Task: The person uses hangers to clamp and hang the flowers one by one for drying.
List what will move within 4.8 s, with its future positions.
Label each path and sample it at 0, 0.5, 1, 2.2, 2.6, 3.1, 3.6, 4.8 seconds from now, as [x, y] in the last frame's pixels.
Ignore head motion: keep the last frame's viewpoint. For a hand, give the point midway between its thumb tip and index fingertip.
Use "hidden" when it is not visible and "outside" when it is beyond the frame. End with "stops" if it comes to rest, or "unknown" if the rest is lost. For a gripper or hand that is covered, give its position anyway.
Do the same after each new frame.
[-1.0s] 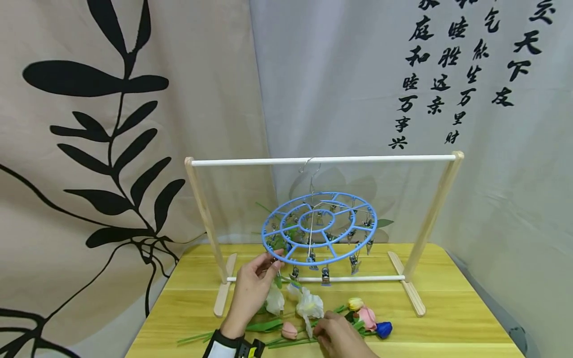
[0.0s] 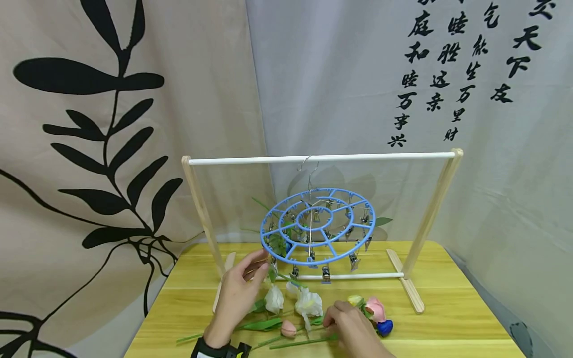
pink artificial rose: [326, 325] [330, 322] [329, 304] [336, 299] [339, 298] [344, 294] [344, 292] [331, 291]
left hand: [264, 257] [248, 268] [269, 296] [318, 313] [318, 312] [313, 294] [314, 287] [315, 274]
right hand: [322, 329] [330, 316] [326, 306] [331, 298] [346, 286] [352, 281] [352, 278] [340, 277]

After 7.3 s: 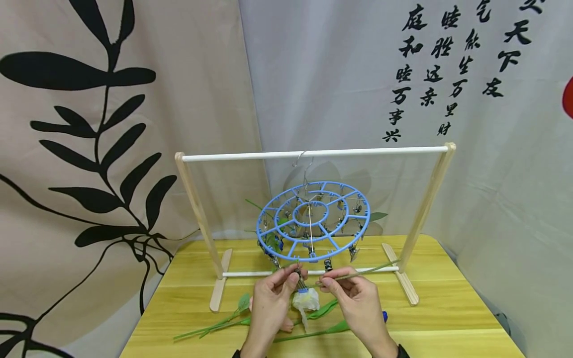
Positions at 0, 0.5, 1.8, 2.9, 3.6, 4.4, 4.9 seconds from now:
pink artificial rose: [320, 284] [323, 288] [285, 279] [261, 263] stops
blue artificial tulip: [332, 330] [332, 330] [327, 332] [330, 332] [326, 320] [351, 282] [345, 279]
left hand: [298, 268] [293, 268] [265, 251] [254, 252] [251, 274] [302, 300] [310, 270]
right hand: [321, 279] [316, 283] [316, 336] [320, 334] [331, 315] [347, 284] [341, 276]

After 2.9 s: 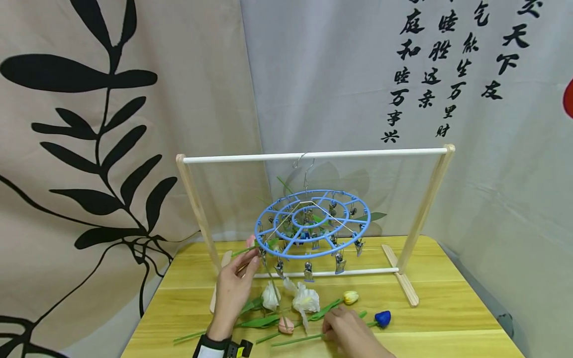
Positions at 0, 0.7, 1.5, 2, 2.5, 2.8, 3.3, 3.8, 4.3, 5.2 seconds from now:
blue artificial tulip: [329, 333] [326, 321] [351, 283] [344, 280] [340, 276] [335, 275] [324, 279] [321, 276] [318, 276] [316, 276]
left hand: [254, 253] [251, 276] [302, 301] [310, 271] [314, 262] [311, 261] [306, 262] [297, 260] [294, 259] [293, 266]
right hand: [320, 335] [331, 316] [347, 285] [341, 277] [336, 273] [331, 273] [324, 273] stops

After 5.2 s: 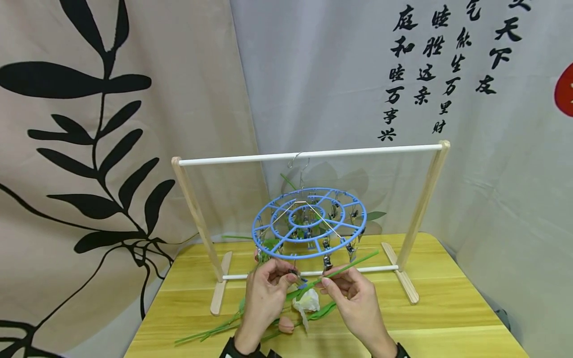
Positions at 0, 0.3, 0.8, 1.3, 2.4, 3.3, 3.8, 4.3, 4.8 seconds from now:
blue artificial tulip: [318, 281] [317, 280] [312, 279] [308, 278] [299, 276] [270, 270] stops
left hand: [294, 272] [296, 273] [293, 274] [296, 269] [284, 266] [263, 254] [260, 251] [254, 249] [250, 254]
right hand: [321, 278] [318, 279] [314, 280] [314, 279] [313, 292] [317, 311] [314, 318] [313, 318] [315, 323]

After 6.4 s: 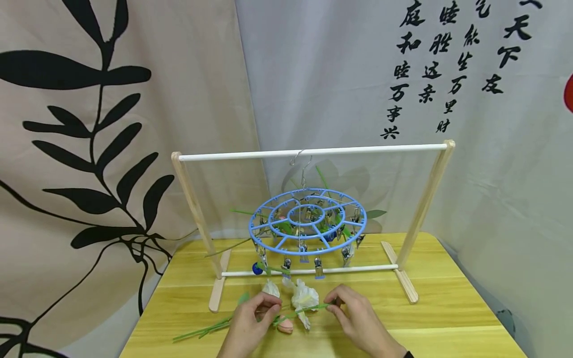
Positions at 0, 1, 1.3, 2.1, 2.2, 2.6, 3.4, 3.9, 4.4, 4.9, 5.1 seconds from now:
yellow artificial tulip: [322, 306] [318, 298] [318, 298] [323, 299] [325, 299] [324, 299] [325, 295] [322, 296] stops
left hand: [279, 306] [312, 308] [313, 311] [312, 313] [311, 313] [311, 314] [290, 278] [283, 265] [288, 266] stops
right hand: [323, 306] [315, 299] [314, 301] [336, 287] [337, 287] [337, 287] [334, 285] [330, 287] [326, 288] stops

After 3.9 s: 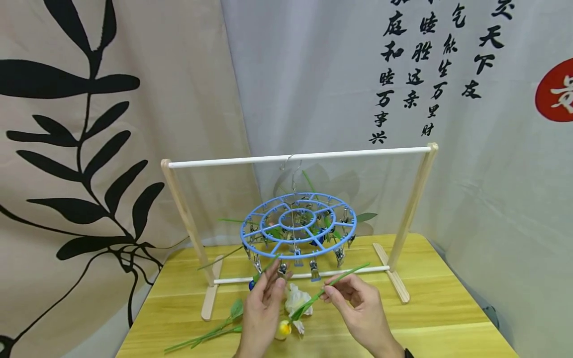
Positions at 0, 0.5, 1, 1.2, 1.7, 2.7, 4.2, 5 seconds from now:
yellow artificial tulip: [317, 296] [316, 296] [314, 297] [314, 296] [309, 293] [304, 288] [299, 287] [294, 284]
left hand: [278, 268] [283, 269] [283, 271] [283, 271] [282, 274] [283, 277] [285, 277] [281, 271]
right hand: [324, 288] [320, 289] [320, 287] [319, 286] [316, 284] [310, 280] [306, 283] [309, 287]

